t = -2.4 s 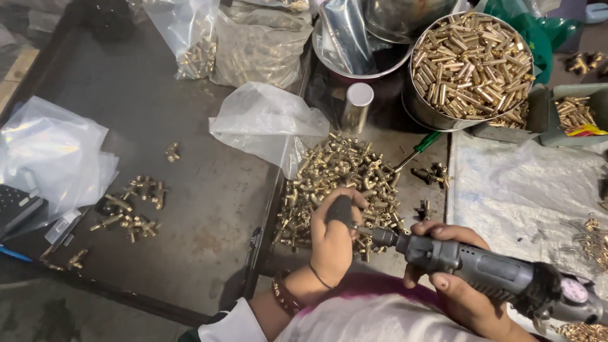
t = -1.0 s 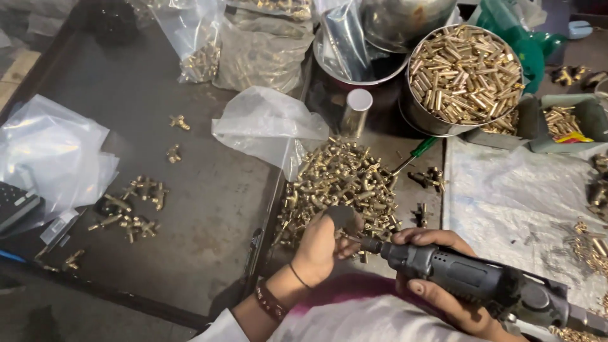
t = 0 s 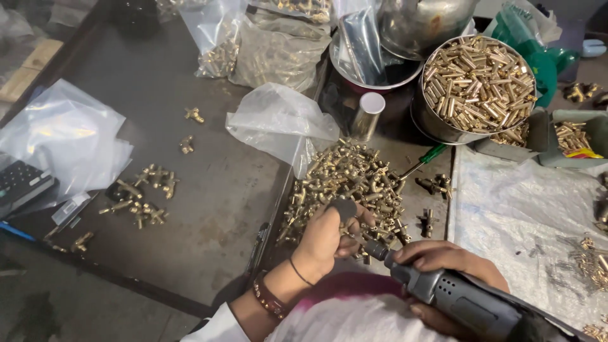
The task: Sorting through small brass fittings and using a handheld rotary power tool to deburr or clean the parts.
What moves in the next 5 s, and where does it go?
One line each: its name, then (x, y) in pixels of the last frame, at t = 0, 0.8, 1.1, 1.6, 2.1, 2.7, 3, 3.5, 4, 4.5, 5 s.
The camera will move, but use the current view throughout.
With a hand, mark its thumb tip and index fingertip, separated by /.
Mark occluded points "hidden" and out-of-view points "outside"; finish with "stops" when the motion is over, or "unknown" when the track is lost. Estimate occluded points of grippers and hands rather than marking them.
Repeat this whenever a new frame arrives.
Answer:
grey and black rotary power tool: (470, 304) (464, 321) (455, 296) (458, 280) (474, 300) (478, 287) (472, 272) (465, 281) (451, 277) (446, 276) (459, 273)
brass cross fitting: (350, 231) (327, 257) (220, 184) (205, 172) stops
brass cross fitting: hidden hidden hidden (308, 170) (340, 237) (355, 229) (350, 220) (349, 221) (237, 184) (198, 181) (198, 181)
left hand: (350, 204)/(360, 218) (320, 219)/(330, 233) (318, 204)/(329, 180) (302, 171)/(309, 160) (341, 208)/(350, 224) (348, 205)/(361, 219) (340, 197)/(354, 208) (338, 208)/(353, 202) (304, 201)/(309, 182) (321, 212)/(329, 191) (326, 194)/(335, 194)
right hand: (412, 304)/(419, 269) (397, 318)/(403, 285) (401, 302)/(407, 263) (404, 279)/(411, 244) (409, 300)/(417, 257) (416, 292)/(425, 247) (415, 282)/(421, 237) (405, 283)/(407, 245) (398, 283)/(405, 243) (397, 282)/(404, 243) (407, 275)/(417, 231)

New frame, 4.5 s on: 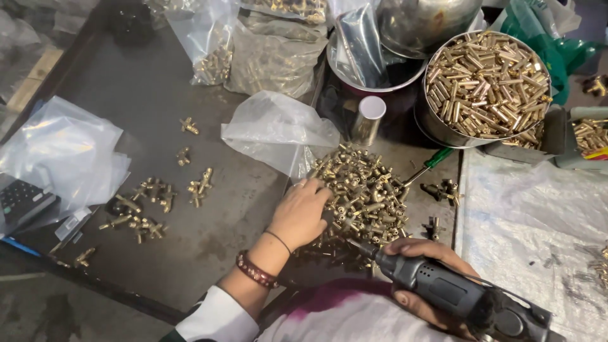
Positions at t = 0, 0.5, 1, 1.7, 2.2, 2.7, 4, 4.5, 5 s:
grey and black rotary power tool: (447, 290) (460, 287) (472, 298) (468, 322) (456, 307) (453, 304) (470, 301) (469, 310) (465, 303)
brass cross fitting: hidden (327, 226) (344, 244) (352, 247) (207, 183) stops
brass cross fitting: hidden hidden hidden hidden hidden hidden (334, 247) (341, 249) (284, 213)
left hand: (320, 218)/(329, 197) (325, 201)/(334, 201) (345, 217)/(355, 233) (354, 226)/(367, 239) (309, 219)/(322, 197) (322, 224)/(332, 212) (331, 208)/(352, 228) (343, 222)/(360, 232) (299, 215)/(306, 216)
right hand: (396, 294)/(403, 254) (407, 287)/(416, 241) (414, 304)/(419, 255) (399, 316)/(409, 283) (402, 308)/(407, 271) (402, 303)/(407, 266) (412, 308)/(415, 263) (408, 311)/(409, 274) (409, 308)/(411, 267)

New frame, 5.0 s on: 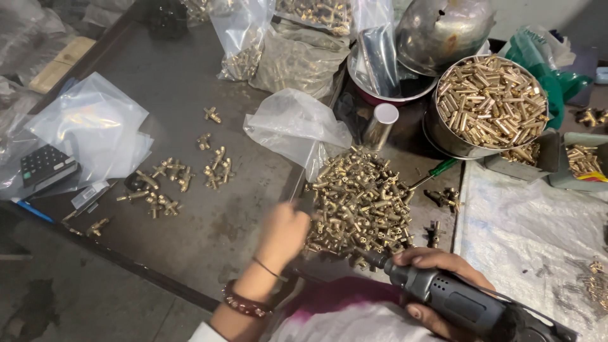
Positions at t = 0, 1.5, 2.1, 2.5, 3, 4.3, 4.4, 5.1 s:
grey and black rotary power tool: (464, 301) (456, 291) (468, 279) (469, 270) (475, 294) (478, 264) (478, 266) (479, 275)
brass cross fitting: (295, 206) (214, 197) stops
left hand: (307, 212)/(313, 214) (345, 229)/(349, 231) (340, 207)/(355, 225) (345, 208)/(365, 230) (351, 213)/(370, 232) (343, 220)/(362, 220) (340, 217)/(360, 218) (340, 225)/(362, 218)
right hand: (409, 305)/(415, 265) (402, 294)/(411, 246) (418, 291)/(421, 243) (428, 285)/(427, 238) (416, 303)/(422, 260) (449, 273)/(435, 234) (449, 279)/(437, 236) (438, 290)/(434, 244)

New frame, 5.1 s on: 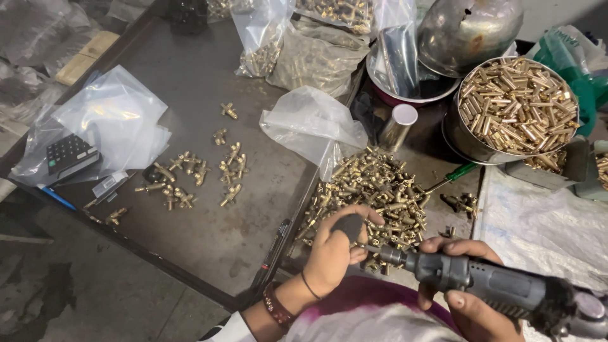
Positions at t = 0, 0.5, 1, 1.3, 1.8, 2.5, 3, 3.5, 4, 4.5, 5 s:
grey and black rotary power tool: (499, 285) (483, 316) (405, 296) (403, 290) (454, 299) (448, 281) (432, 273) (493, 287) (498, 294) (494, 271) (501, 289)
brass cross fitting: (354, 243) (358, 250) (358, 252) (358, 255) (309, 217) (241, 180) stops
brass cross fitting: hidden hidden hidden hidden hidden hidden (351, 169) (354, 230) (345, 233) (341, 246) (349, 240)
left hand: (355, 227)/(378, 222) (364, 230)/(384, 239) (379, 236)/(390, 256) (380, 240)/(391, 259) (305, 212)/(317, 217) (347, 173)/(344, 173) (339, 186)/(351, 164) (360, 209)/(371, 227) (343, 193)/(364, 219) (345, 206)/(368, 225) (335, 209)/(353, 214)
right hand: (455, 298)/(451, 250) (427, 323)/(436, 289) outside/(414, 323) outside/(414, 329) (452, 307)/(435, 285) (466, 286)/(438, 267) (462, 283)/(437, 266) (429, 293)/(444, 245) (438, 309)/(456, 254) (462, 278)/(454, 234) (450, 302)/(449, 251)

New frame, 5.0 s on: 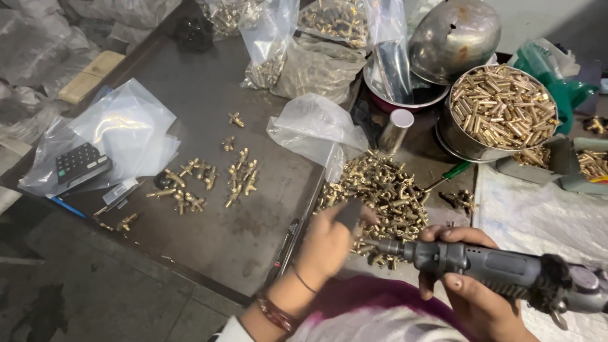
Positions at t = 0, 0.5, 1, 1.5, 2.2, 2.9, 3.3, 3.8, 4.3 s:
grey and black rotary power tool: (499, 268) (470, 314) (477, 295) (489, 287) (503, 311) (501, 339) outside outside (511, 340)
brass cross fitting: (359, 233) (260, 193) stops
brass cross fitting: hidden hidden hidden (366, 243) (370, 248) (244, 192) hidden hidden hidden
brass cross fitting: hidden hidden hidden hidden hidden hidden hidden (390, 268) (379, 256)
left hand: (342, 209)/(359, 212) (379, 204)/(389, 199) (377, 199)/(385, 194) (365, 217)/(373, 233) (356, 221)/(374, 229) (328, 203)/(328, 188) (360, 219)/(368, 209) (391, 248)/(398, 268) (377, 225)/(393, 252)
right hand: (455, 283)/(450, 239) (419, 320)/(422, 283) (425, 301)/(432, 264) (439, 291)/(446, 251) (441, 317)/(452, 270) (445, 326)/(464, 292) outside/(465, 310) (454, 337)/(472, 287) (446, 334)/(462, 287)

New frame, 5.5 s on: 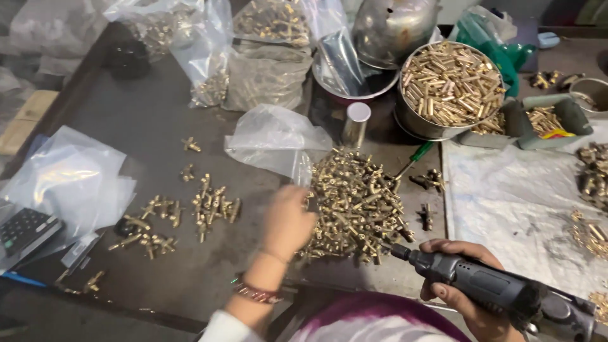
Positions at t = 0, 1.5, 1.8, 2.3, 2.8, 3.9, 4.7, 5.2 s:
grey and black rotary power tool: (489, 285) (478, 252) (479, 269) (461, 294) (464, 271) (485, 313) (479, 285) (453, 286)
brass cross fitting: hidden (347, 204) (353, 212) (360, 223) hidden (245, 206) stops
left hand: (304, 211)/(303, 192) (353, 191)/(366, 209) (356, 186)/(372, 210) (361, 209)/(375, 220) (307, 200)/(309, 204) (342, 190)/(353, 187) (360, 205)/(369, 227) (355, 203)/(366, 220)
right hand: (436, 288)/(445, 251) (434, 260)/(438, 218) (425, 275)/(433, 229) (417, 292)/(418, 264) (411, 270)/(419, 240) (430, 303)/(445, 266) (419, 288)/(430, 243) (404, 286)/(409, 246)

